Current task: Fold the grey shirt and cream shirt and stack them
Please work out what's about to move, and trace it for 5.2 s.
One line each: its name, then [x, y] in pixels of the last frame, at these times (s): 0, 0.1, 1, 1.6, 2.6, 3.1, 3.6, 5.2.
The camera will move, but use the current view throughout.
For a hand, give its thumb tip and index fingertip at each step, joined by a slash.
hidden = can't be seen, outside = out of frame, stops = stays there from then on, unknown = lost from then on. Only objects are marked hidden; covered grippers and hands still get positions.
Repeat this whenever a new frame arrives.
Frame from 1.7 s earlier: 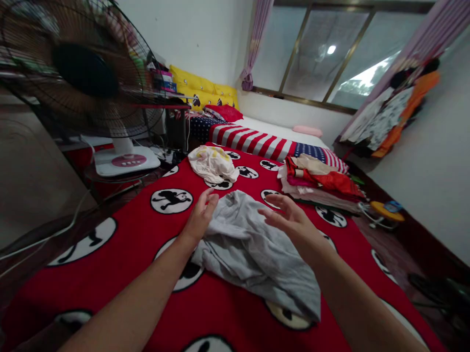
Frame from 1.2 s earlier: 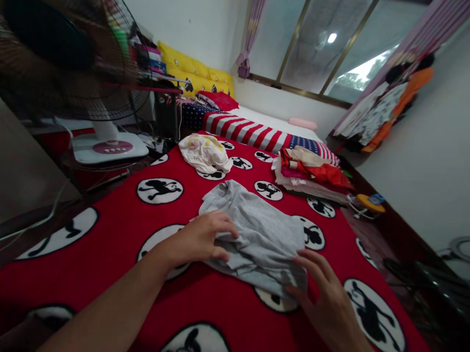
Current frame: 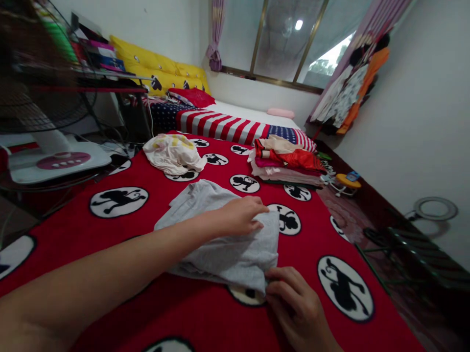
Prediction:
grey shirt: [224, 244] [224, 244] [231, 239] [226, 236] [232, 229] [238, 221] [245, 230] [261, 200]
left hand: [262, 225]/[271, 215] [276, 222]/[277, 207] [240, 212]/[234, 216] [216, 208]/[219, 193] [199, 189]/[203, 183] [198, 189]/[203, 185] [212, 200]/[218, 190] [194, 197]/[201, 197]
right hand: [273, 292]/[268, 298] [274, 292]/[268, 297] [274, 298]/[273, 304] [263, 270]/[258, 251] unknown

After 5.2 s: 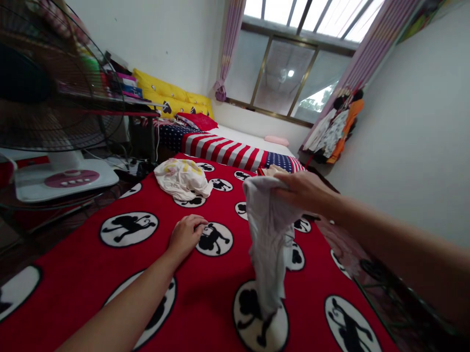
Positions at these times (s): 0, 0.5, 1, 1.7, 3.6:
grey shirt: [270, 235] [288, 194] [297, 172] [293, 189] [293, 189]
cream shirt with yellow print: [182, 180] [182, 180] [182, 180] [182, 180] [229, 251]
left hand: [203, 225]/[208, 225] [204, 226]/[209, 227] [204, 225]/[208, 227] [203, 225]/[208, 226] [240, 272]/[241, 246]

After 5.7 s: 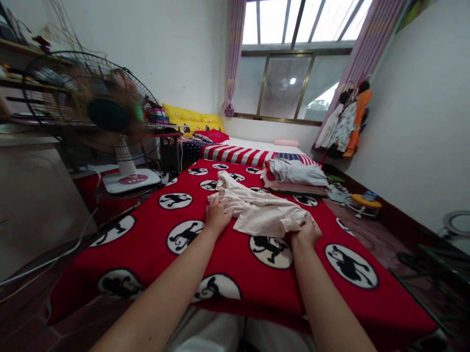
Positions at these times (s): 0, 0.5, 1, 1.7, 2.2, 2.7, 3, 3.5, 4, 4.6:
cream shirt with yellow print: [258, 209] [261, 208] [260, 221] [258, 223] [259, 214] [255, 218] [253, 219] [252, 219] [261, 214] [264, 214]
left hand: [232, 208]/[232, 200] [231, 212]/[232, 208] [236, 202]/[236, 211] [240, 221]/[239, 213] [239, 221]/[239, 213] [238, 220]/[238, 213] [235, 213]/[234, 207] [234, 222]/[227, 224] unknown
right hand: [309, 212]/[305, 211] [258, 225]/[260, 218] [296, 205]/[289, 211] [271, 215]/[271, 215] unknown

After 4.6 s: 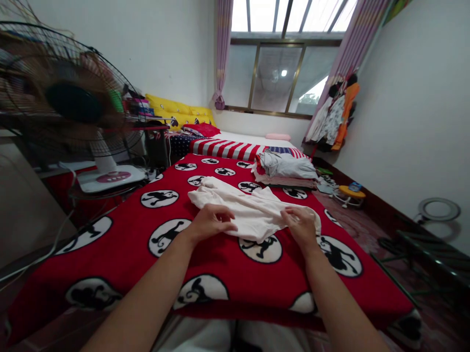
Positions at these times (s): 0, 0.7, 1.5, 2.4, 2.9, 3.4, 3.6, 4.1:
cream shirt with yellow print: [253, 209] [241, 209] [242, 210] [253, 207] [251, 202] [252, 207] [246, 199] [245, 222]
left hand: [234, 223]/[233, 217] [191, 189]/[190, 185] [206, 194]/[205, 199] [221, 205]/[218, 204] [200, 196]/[195, 182] [207, 193]/[202, 199] [176, 179]/[189, 185] [225, 215]/[231, 210]
right hand: [282, 212]/[284, 213] [282, 210]/[281, 208] [282, 226]/[277, 217] [315, 206]/[328, 201] [295, 210]/[324, 195] [300, 209]/[333, 196] [299, 209]/[332, 197] [295, 212]/[304, 207]

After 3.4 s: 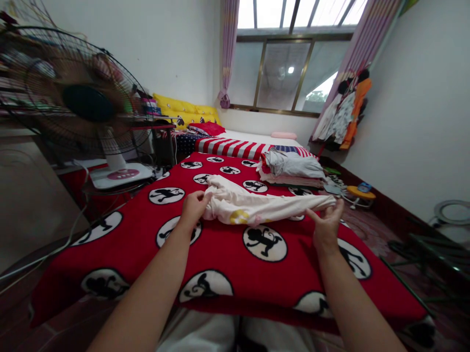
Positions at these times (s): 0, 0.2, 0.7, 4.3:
cream shirt with yellow print: [257, 205] [252, 197] [250, 220] [286, 184]
left hand: [213, 191]/[208, 197] [183, 177]/[195, 183] [231, 212]/[237, 208] [193, 172]/[195, 168]
right hand: [306, 209]/[341, 195] [305, 208]/[340, 197] [301, 211]/[310, 206] [351, 193]/[348, 185]

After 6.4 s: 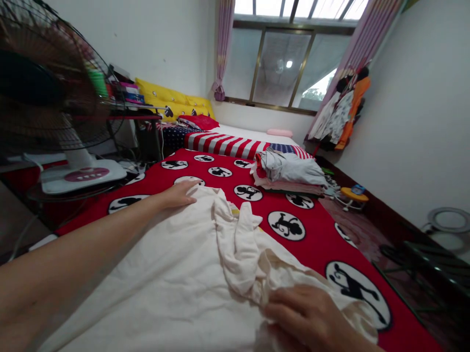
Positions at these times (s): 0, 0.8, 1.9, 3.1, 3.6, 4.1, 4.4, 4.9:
cream shirt with yellow print: [202, 274] hidden [224, 264] [226, 274] [231, 258] [234, 255] [241, 255] [234, 260]
right hand: [269, 325]/[267, 323] [265, 217]/[264, 220] [297, 201]/[304, 190] unknown

